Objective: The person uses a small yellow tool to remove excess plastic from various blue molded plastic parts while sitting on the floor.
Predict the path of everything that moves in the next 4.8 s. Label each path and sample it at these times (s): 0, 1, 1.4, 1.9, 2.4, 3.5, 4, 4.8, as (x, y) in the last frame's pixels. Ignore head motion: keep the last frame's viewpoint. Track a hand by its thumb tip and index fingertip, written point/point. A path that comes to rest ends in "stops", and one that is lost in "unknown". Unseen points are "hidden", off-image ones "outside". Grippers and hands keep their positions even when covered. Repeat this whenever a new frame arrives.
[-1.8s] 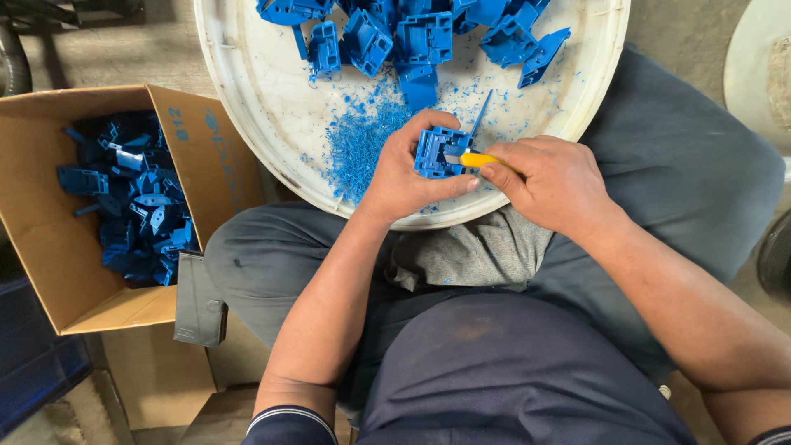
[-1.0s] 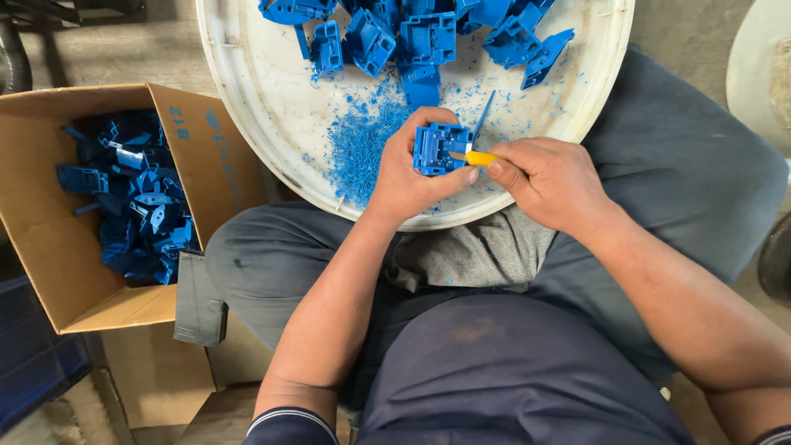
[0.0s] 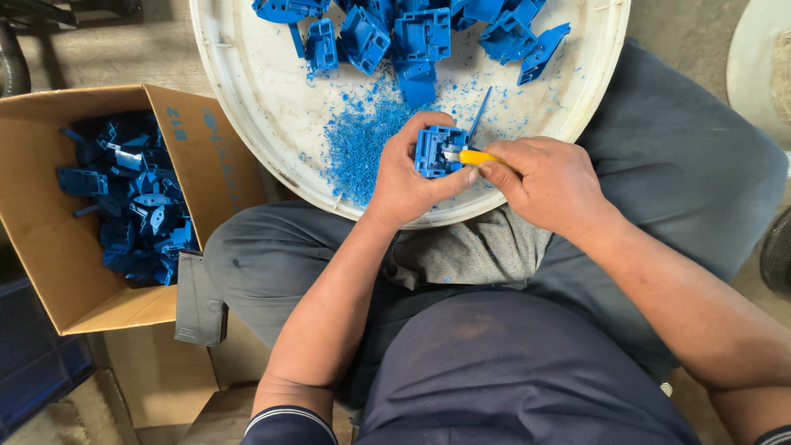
left hand: (476, 175)/(454, 129) (474, 181)/(457, 134) (474, 182)/(457, 136) (474, 183)/(459, 136) (476, 182)/(460, 137) (460, 175)/(462, 132) (460, 178)/(462, 138) (479, 179)/(455, 137)

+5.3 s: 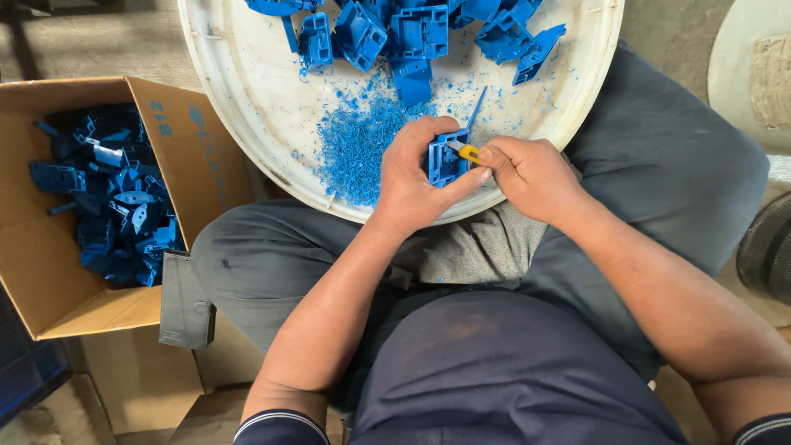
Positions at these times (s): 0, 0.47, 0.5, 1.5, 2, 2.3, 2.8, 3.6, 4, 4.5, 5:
yellow utility knife: (471, 153) (462, 157) (462, 155) (472, 151) (472, 150) (466, 159) (473, 161) (465, 166) (468, 155) (469, 160) (471, 170)
left hand: (484, 174)/(454, 130) (476, 170)/(454, 134) (476, 169)/(454, 133) (478, 174)/(451, 124) (480, 175)/(453, 125) (472, 178)/(455, 131) (462, 187)/(453, 138) (463, 188)/(457, 143) (469, 175)/(452, 129) (470, 186)/(459, 132) (466, 194)/(461, 138)
right hand: (481, 153)/(485, 161) (480, 158)/(479, 161) (480, 158)/(478, 162) (480, 163)/(475, 140) (486, 161)/(477, 141) (478, 163)/(478, 162) (479, 170)/(475, 156) (471, 178)/(473, 157) (474, 163)/(474, 147) (474, 166)/(480, 159) (481, 171)/(481, 166)

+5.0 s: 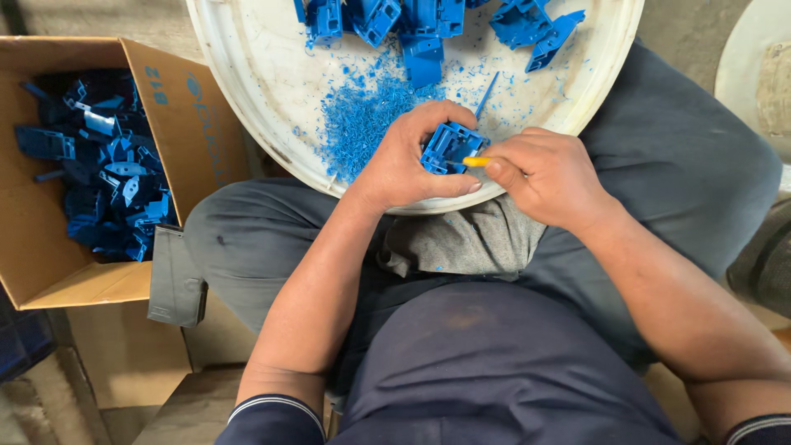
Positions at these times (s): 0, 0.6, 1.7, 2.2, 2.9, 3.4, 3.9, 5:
yellow utility knife: (478, 162) (478, 156) (478, 148) (513, 132) (532, 131) (575, 75) (510, 94) (516, 85)
blue molded plastic part: (452, 148) (454, 148) (450, 144) (452, 138) (455, 142) (465, 152) (461, 127) (449, 105)
left hand: (473, 186)/(470, 129) (476, 188)/(472, 127) (484, 174)/(465, 119) (481, 190)/(469, 113) (478, 195)/(470, 117) (495, 176)/(465, 118) (480, 154)/(449, 103) (424, 124)/(389, 76)
right hand: (489, 163)/(489, 159) (482, 163)/(493, 158) (486, 153)/(493, 152) (523, 135)/(508, 142) (509, 149)/(507, 125) (542, 94)/(544, 72) (487, 115)/(483, 91) (494, 92)/(483, 72)

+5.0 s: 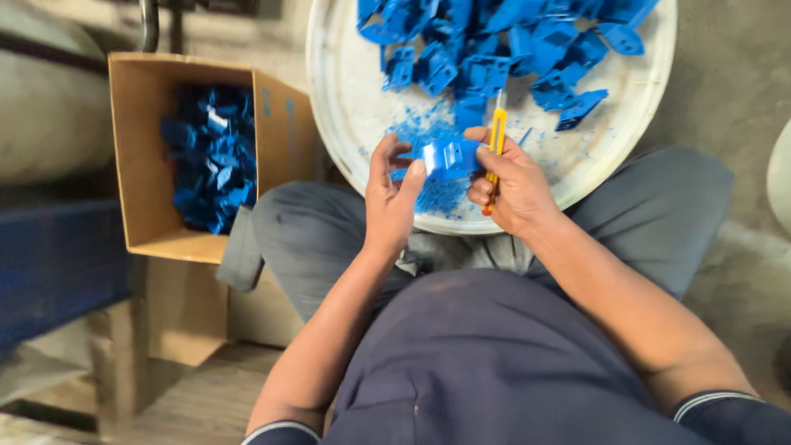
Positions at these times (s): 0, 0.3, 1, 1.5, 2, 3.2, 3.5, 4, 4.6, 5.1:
yellow utility knife: (497, 146) (463, 158) (451, 163) (435, 205) (452, 164) (446, 172) (484, 181) (456, 133) (428, 130) (450, 127)
blue molded plastic part: (445, 158) (424, 168) (411, 168) (405, 164) (409, 181) (413, 186) (397, 186) hidden hidden hidden
blue molded plastic part: (470, 109) (470, 109) (470, 109) (470, 109) (470, 109) (470, 109) (470, 109) (470, 109) (470, 109) (338, 104)
blue molded plastic part: (483, 75) (483, 75) (483, 75) (483, 75) (483, 75) (483, 75) (483, 75) (483, 75) (483, 75) (392, 85)
left hand: (424, 170)/(401, 137) (432, 168)/(415, 133) (417, 168)/(413, 149) (410, 161)/(407, 145) (400, 148)/(406, 140) (409, 147)/(416, 146) (386, 141)/(395, 145) (161, 173)/(119, 175) (388, 192)/(381, 185) (361, 138)/(343, 120)
right hand: (480, 150)/(472, 137) (459, 166)/(446, 159) (451, 164)/(451, 163) (438, 202)/(438, 199) (433, 182)/(440, 160) (419, 184)/(446, 184) (460, 191)/(466, 179) (436, 150)/(437, 121) (414, 137)/(418, 120) (428, 126)/(437, 115)

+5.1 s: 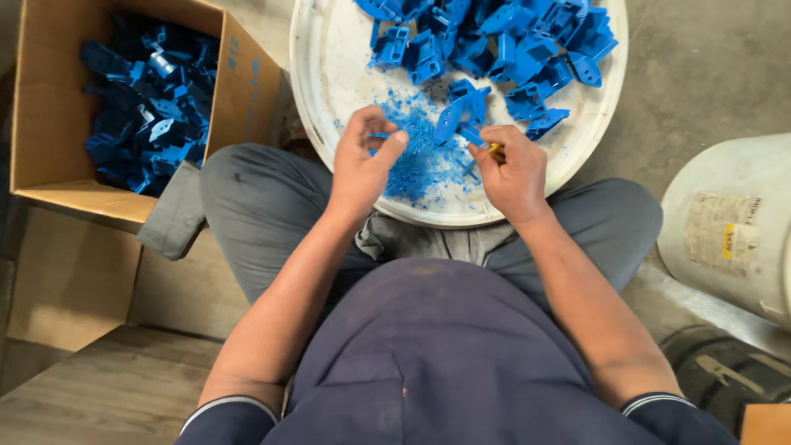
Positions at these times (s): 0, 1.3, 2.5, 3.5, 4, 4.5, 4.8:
yellow utility knife: (494, 148) (466, 163) (482, 160) (476, 162) (478, 159) stops
blue molded plastic part: (455, 122) (433, 176) (438, 164) stops
left hand: (404, 134)/(387, 109) (441, 134)/(442, 133) (434, 124)/(440, 130) (443, 129)/(443, 148) (447, 129)/(449, 147) (448, 129)/(444, 149) (447, 129)/(443, 149)
right hand: (471, 141)/(485, 133) (429, 207)/(462, 168) (463, 163)/(466, 160) (434, 190)/(473, 168) (435, 193)/(474, 163) stops

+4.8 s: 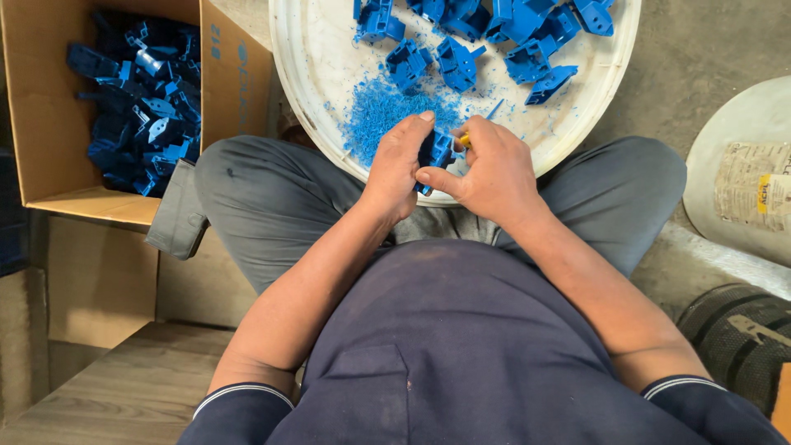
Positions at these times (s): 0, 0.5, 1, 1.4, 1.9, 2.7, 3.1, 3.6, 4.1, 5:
yellow utility knife: (465, 140) (460, 147) (466, 160) (460, 145) (454, 161) (462, 153) (463, 160) (461, 165) (469, 151) (472, 151)
left hand: (428, 116)/(426, 138) (428, 116)/(427, 140) (416, 111)/(418, 142) (416, 117)/(417, 144) (419, 113)/(418, 141) (421, 144)/(421, 139) (424, 149)/(423, 141) (426, 143)/(422, 137) (433, 120)/(429, 141) (432, 115)/(426, 140)
right hand: (418, 181)/(462, 146) (419, 179)/(462, 154) (432, 169)/(466, 170) (426, 172)/(465, 149) (429, 167)/(457, 165) (426, 175)/(462, 159) (427, 177)/(465, 171) (429, 171)/(467, 176) (429, 196)/(463, 155) (434, 190)/(468, 157)

